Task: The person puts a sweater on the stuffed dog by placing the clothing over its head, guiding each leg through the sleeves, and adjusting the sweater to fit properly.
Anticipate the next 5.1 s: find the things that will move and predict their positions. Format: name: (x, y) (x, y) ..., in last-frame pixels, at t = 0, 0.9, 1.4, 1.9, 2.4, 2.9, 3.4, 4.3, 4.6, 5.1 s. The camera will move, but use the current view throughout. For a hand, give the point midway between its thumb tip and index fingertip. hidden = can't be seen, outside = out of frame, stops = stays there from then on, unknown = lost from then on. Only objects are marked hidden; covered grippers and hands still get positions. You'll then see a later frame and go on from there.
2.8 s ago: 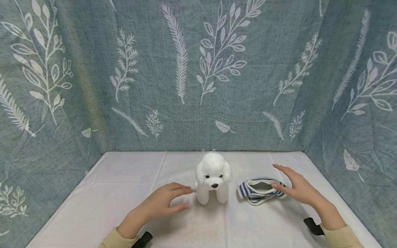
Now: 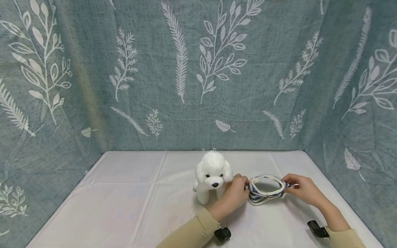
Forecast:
blue and white striped sweater: (266, 192) (272, 183) (264, 172) (239, 160) (218, 156) (213, 159) (213, 159) (213, 167) stops
left hand: (239, 185) (248, 176) (239, 165) (216, 153) (195, 148) (187, 151) (185, 152) (187, 160) (187, 162) (179, 157)
right hand: (270, 184) (277, 173) (269, 161) (248, 154) (230, 149) (222, 151) (223, 147) (225, 158) (225, 160) (231, 159)

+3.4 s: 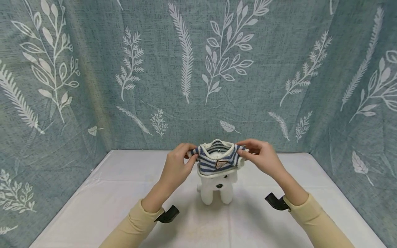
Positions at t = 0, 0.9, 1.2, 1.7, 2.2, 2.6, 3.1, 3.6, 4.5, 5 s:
blue and white striped sweater: (218, 160) (218, 167) (218, 168) (218, 168) (218, 167) (218, 168) (218, 167) (219, 172) (218, 182) (218, 183)
left hand: (190, 152) (191, 160) (191, 162) (184, 157) (188, 178) (194, 179) (195, 178) (192, 180) (189, 190) (191, 189)
right hand: (228, 148) (230, 158) (229, 161) (235, 160) (235, 177) (228, 178) (227, 179) (230, 183) (234, 189) (231, 187)

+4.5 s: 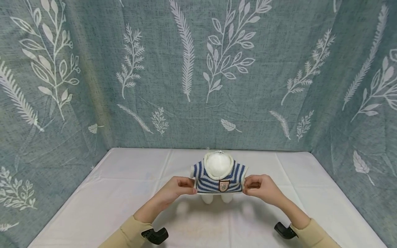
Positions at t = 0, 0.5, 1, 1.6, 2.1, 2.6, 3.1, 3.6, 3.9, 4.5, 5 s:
left hand: (190, 189) (192, 187) (186, 160) (206, 160) (205, 162) (204, 164) (203, 165) (203, 167) (202, 166) (205, 158) (209, 157)
right hand: (235, 188) (232, 186) (238, 160) (215, 160) (217, 162) (218, 165) (219, 167) (218, 169) (218, 168) (226, 164) (227, 183)

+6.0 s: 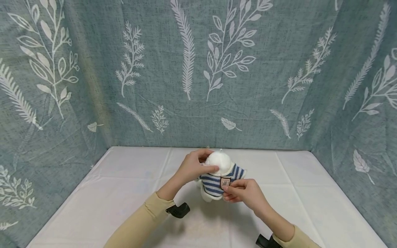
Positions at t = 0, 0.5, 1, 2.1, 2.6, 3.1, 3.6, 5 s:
blue and white striped sweater: (218, 184) (219, 185) (218, 189) stops
white stuffed dog: (220, 165) (219, 166) (219, 169) (218, 175) stops
right hand: (215, 187) (217, 191) (216, 197) (214, 203) (215, 202) (214, 198) (218, 195) (228, 170)

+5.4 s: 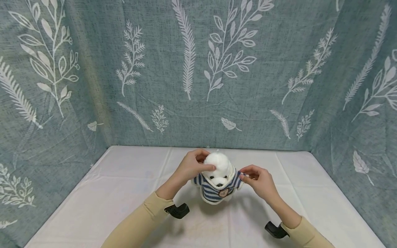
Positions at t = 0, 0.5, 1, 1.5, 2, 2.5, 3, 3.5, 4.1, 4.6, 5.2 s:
left hand: (206, 161) (206, 161) (206, 161) (207, 161) (205, 158) (195, 162) (194, 171) (191, 172) (189, 175) stops
right hand: (230, 173) (228, 177) (225, 181) (225, 180) (227, 163) (213, 154) stops

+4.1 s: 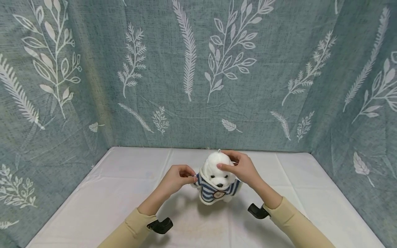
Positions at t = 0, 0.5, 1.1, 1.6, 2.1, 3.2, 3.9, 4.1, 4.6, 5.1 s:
left hand: (189, 176) (190, 179) (190, 177) (190, 172) (191, 176) (188, 172) (190, 173) (192, 175) (186, 165) (201, 164)
right hand: (210, 157) (211, 157) (211, 157) (229, 166) (228, 179) (231, 171) (230, 174) (229, 175) (236, 167) (226, 165)

